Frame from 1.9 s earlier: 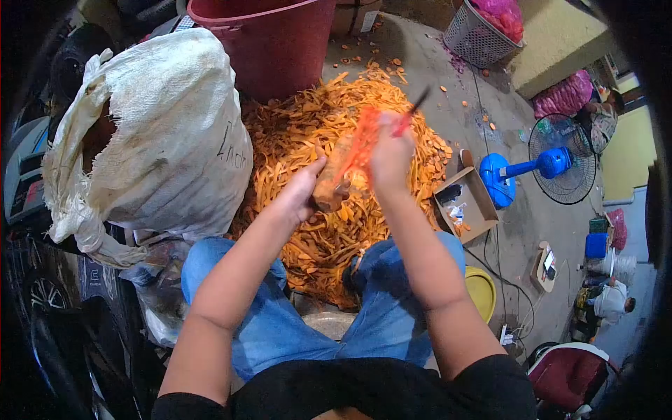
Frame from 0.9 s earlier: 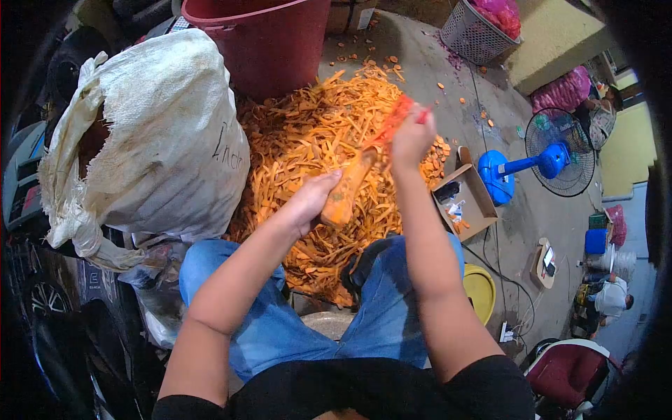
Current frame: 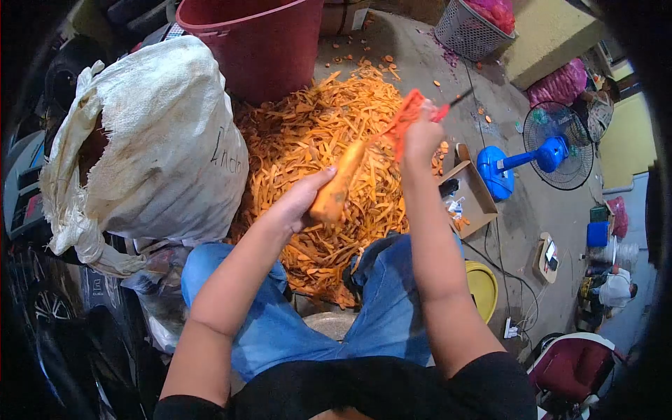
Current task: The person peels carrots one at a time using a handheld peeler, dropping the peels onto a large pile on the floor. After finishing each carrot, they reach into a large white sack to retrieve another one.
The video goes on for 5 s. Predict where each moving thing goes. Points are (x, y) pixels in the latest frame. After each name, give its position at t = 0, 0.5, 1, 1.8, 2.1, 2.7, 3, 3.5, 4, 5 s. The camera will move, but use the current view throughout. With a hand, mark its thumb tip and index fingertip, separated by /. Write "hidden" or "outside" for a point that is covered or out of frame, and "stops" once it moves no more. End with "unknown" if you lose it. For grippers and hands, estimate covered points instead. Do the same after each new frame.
orange plastic peeler: (402, 121) (406, 122) (347, 147) (424, 119) (378, 129) (356, 179) (352, 176) (357, 179) (320, 199) (349, 166)
red-handled knife: (449, 106) (439, 116) (382, 121) (464, 112) (428, 101) (339, 145) (339, 145) (351, 143) (326, 146) (351, 132)
large carrot: (338, 183) (343, 187) (331, 189) (350, 201) (330, 176) (311, 148) (314, 150) (317, 176) (300, 159) (299, 144)
left hand: (330, 166)/(346, 179) (329, 169)/(345, 184) (324, 164)/(342, 174) (340, 183)/(352, 197) (324, 164)/(336, 169) (313, 167)/(302, 150) (315, 169)/(304, 151) (334, 196)/(324, 181) (310, 153)/(308, 142) (308, 167)/(309, 134)
right hand: (427, 102)/(416, 107) (426, 106)/(419, 114) (372, 113)/(369, 123) (440, 104)/(431, 111) (405, 98)/(398, 105) (350, 152)/(359, 152) (351, 151)/(356, 149) (350, 160)/(357, 157) (311, 159)/(302, 156) (344, 139)/(349, 138)

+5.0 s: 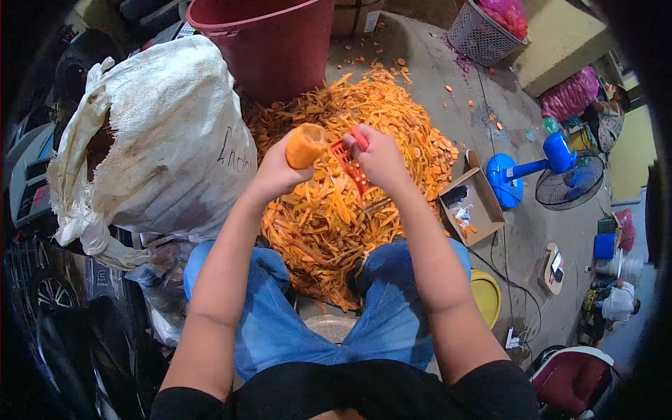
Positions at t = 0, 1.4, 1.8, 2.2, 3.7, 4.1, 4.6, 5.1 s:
orange plastic peeler: (354, 171) (348, 189) (363, 188) (417, 148) (396, 155) (396, 154) (392, 155) (381, 152)
red-handled knife: (357, 136) (342, 153) (360, 143) (437, 102) (407, 115) (404, 116) (400, 116) (403, 104)
large carrot: (303, 147) (318, 164) (334, 194) (319, 224) hidden hidden hidden hidden
large carrot: hidden hidden hidden hidden hidden hidden (59, 175) (317, 199)
left hand: (312, 171)/(314, 137) (319, 186)/(321, 163) (339, 224)/(343, 199) (309, 222)/(315, 212) (147, 163)/(151, 156) (129, 148)/(127, 138) unknown
right hand: (349, 143)/(355, 142) (343, 158)/(349, 155) (362, 156)/(367, 154) (424, 111)/(426, 119) (399, 119)/(405, 124) (396, 119)/(402, 124) (391, 120)/(398, 125) (385, 115)/(387, 129)

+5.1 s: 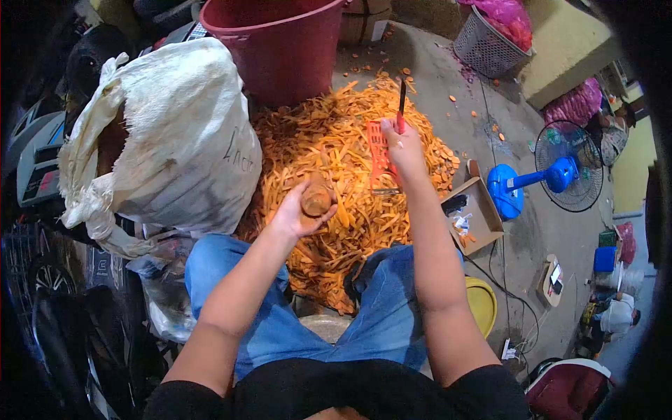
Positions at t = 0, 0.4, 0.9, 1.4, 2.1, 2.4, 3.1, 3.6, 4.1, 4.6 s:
orange plastic peeler: (379, 155) (355, 161) (340, 169) (343, 167) (345, 168) (385, 141) (338, 171) stops
red-handled knife: (401, 110) (394, 123) (378, 122) (382, 123) (387, 125) (416, 126) (370, 127) (369, 129) (378, 121) (372, 123)
large carrot: (316, 198) (333, 177) (333, 192) (335, 195) (337, 196) (341, 202) (334, 194) stops
left hand: (305, 170)/(327, 176) (321, 165)/(342, 169) (328, 167)/(347, 174) (331, 169)/(349, 176) (333, 174)/(349, 178) (336, 180)/(352, 192) (331, 170)/(347, 176) stops
right hand: (383, 120)/(385, 134) (371, 128)/(362, 144) (358, 130)/(354, 147) (362, 128)/(356, 143) (365, 129)/(360, 142) (409, 117)/(403, 125) (355, 131)/(354, 145) (353, 133)/(352, 149) (357, 128)/(355, 145) (352, 130)/(349, 144)

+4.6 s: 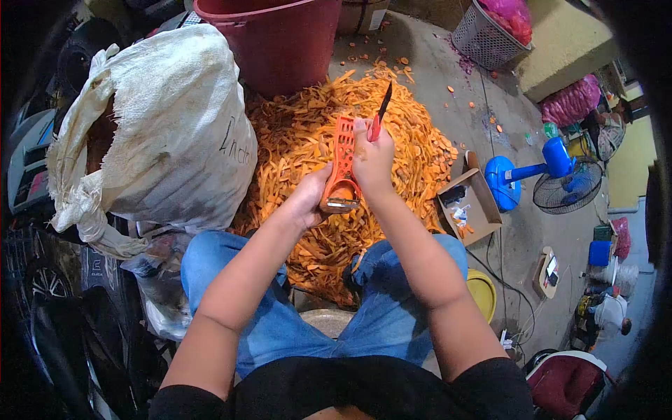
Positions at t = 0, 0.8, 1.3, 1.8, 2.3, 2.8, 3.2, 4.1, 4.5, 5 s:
orange plastic peeler: (342, 163) (340, 162) (338, 164) (348, 151) (339, 162) (411, 125) (395, 126) (347, 156) (348, 157) (369, 141)
red-handled knife: (380, 113) (379, 117) (376, 121) (398, 112) (382, 118) (446, 115) (446, 104) (391, 112) (389, 113) (418, 113)
large carrot: (337, 189) (335, 189) (335, 191) (333, 186) (333, 187) (348, 195) (333, 170) (331, 174) (330, 174) (336, 180)
left hand: (331, 163)/(352, 167) (332, 162)/(348, 168) (334, 167)/(348, 175) (331, 163)/(348, 174) (326, 161)/(345, 165) (339, 175)/(355, 190) (323, 155)/(347, 162) (321, 153)/(344, 156) (321, 158)/(343, 162) (329, 165)/(349, 178)
right hand: (359, 120)/(355, 134) (358, 121)/(351, 131) (356, 123)/(350, 134) (377, 114)/(370, 124) (358, 121)/(351, 133) (433, 107)/(426, 115) (420, 101)/(410, 109) (367, 116)/(361, 130) (367, 118)/(359, 134) (391, 116)/(381, 121)

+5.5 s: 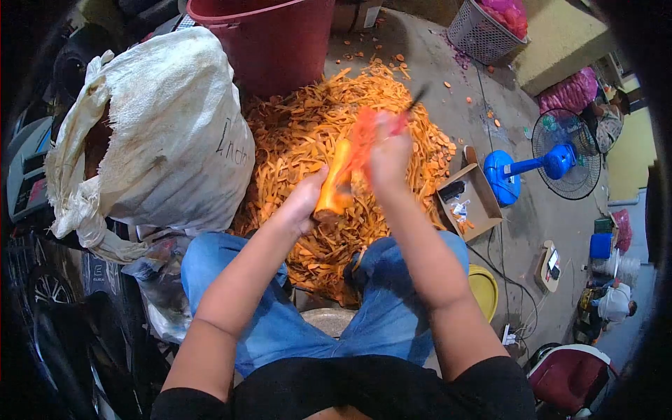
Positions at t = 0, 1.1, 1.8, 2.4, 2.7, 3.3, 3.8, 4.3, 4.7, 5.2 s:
orange plastic peeler: (357, 147) (423, 126) (369, 159) (347, 160) (344, 163) (403, 128) (341, 161) (385, 132) (386, 126) (349, 150)
red-handled knife: (406, 113) (463, 119) (415, 126) (392, 118) (388, 119) (455, 111) (386, 120) (433, 109) (442, 108) (394, 113)
large carrot: (335, 182) (358, 213) (341, 176) (332, 170) (329, 176) (338, 188) (327, 175) (338, 194) (334, 179) (336, 195)
left hand: (329, 167)/(347, 181) (352, 192)/(362, 208) (334, 158)/(351, 168) (327, 154)/(347, 162) (324, 155)/(345, 162) (329, 169)/(347, 186) (321, 156)/(339, 162) (331, 167)/(350, 184) (323, 164)/(338, 172) (325, 169)/(343, 176)
right hand: (384, 116)/(372, 125) (446, 112)/(436, 120) (391, 126)/(383, 142) (367, 122)/(358, 135) (363, 124)/(355, 137) (428, 106)/(417, 117) (362, 124)/(351, 137) (412, 109)/(406, 118) (413, 106)/(400, 116) (373, 114)/(367, 124)

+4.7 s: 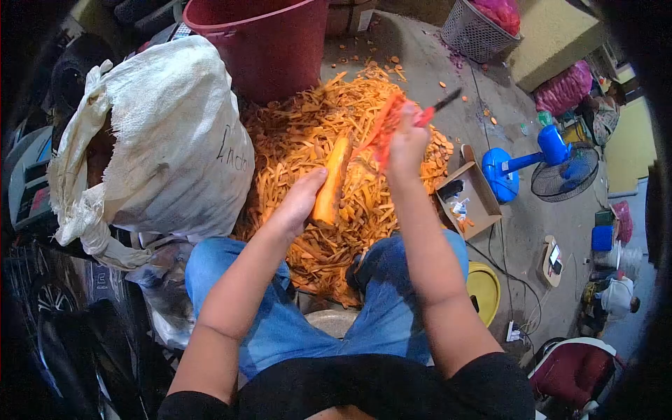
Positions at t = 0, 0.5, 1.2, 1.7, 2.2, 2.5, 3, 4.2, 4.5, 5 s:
orange plastic peeler: (382, 128) (346, 152) (343, 156) (411, 121) (385, 133) (373, 145) (335, 172) (407, 126) (386, 135) (365, 159)
red-handled knife: (436, 108) (389, 115) (381, 117) (452, 109) (433, 102) (417, 108) (374, 127) (448, 114) (439, 103) (412, 120)
large carrot: (333, 182) (335, 197) (333, 182) (348, 208) (323, 183) (324, 186) (320, 180) (341, 218) (317, 191) (325, 187)
left hand: (321, 167)/(337, 175) (324, 172)/(342, 178) (317, 167)/(336, 170) (335, 186)/(351, 192) (340, 185)/(334, 174) (327, 167)/(334, 170) (314, 161)/(335, 163) (340, 189)/(357, 210) (329, 185)/(325, 173) (317, 164)/(335, 171)
right hand: (408, 107)/(396, 118) (369, 117)/(363, 127) (362, 120)/(358, 130) (435, 103)/(424, 109) (409, 103)/(400, 115) (396, 108)/(385, 123) (350, 134)/(343, 144) (426, 111)/(419, 121) (413, 102)/(403, 110) (386, 123)/(376, 128)

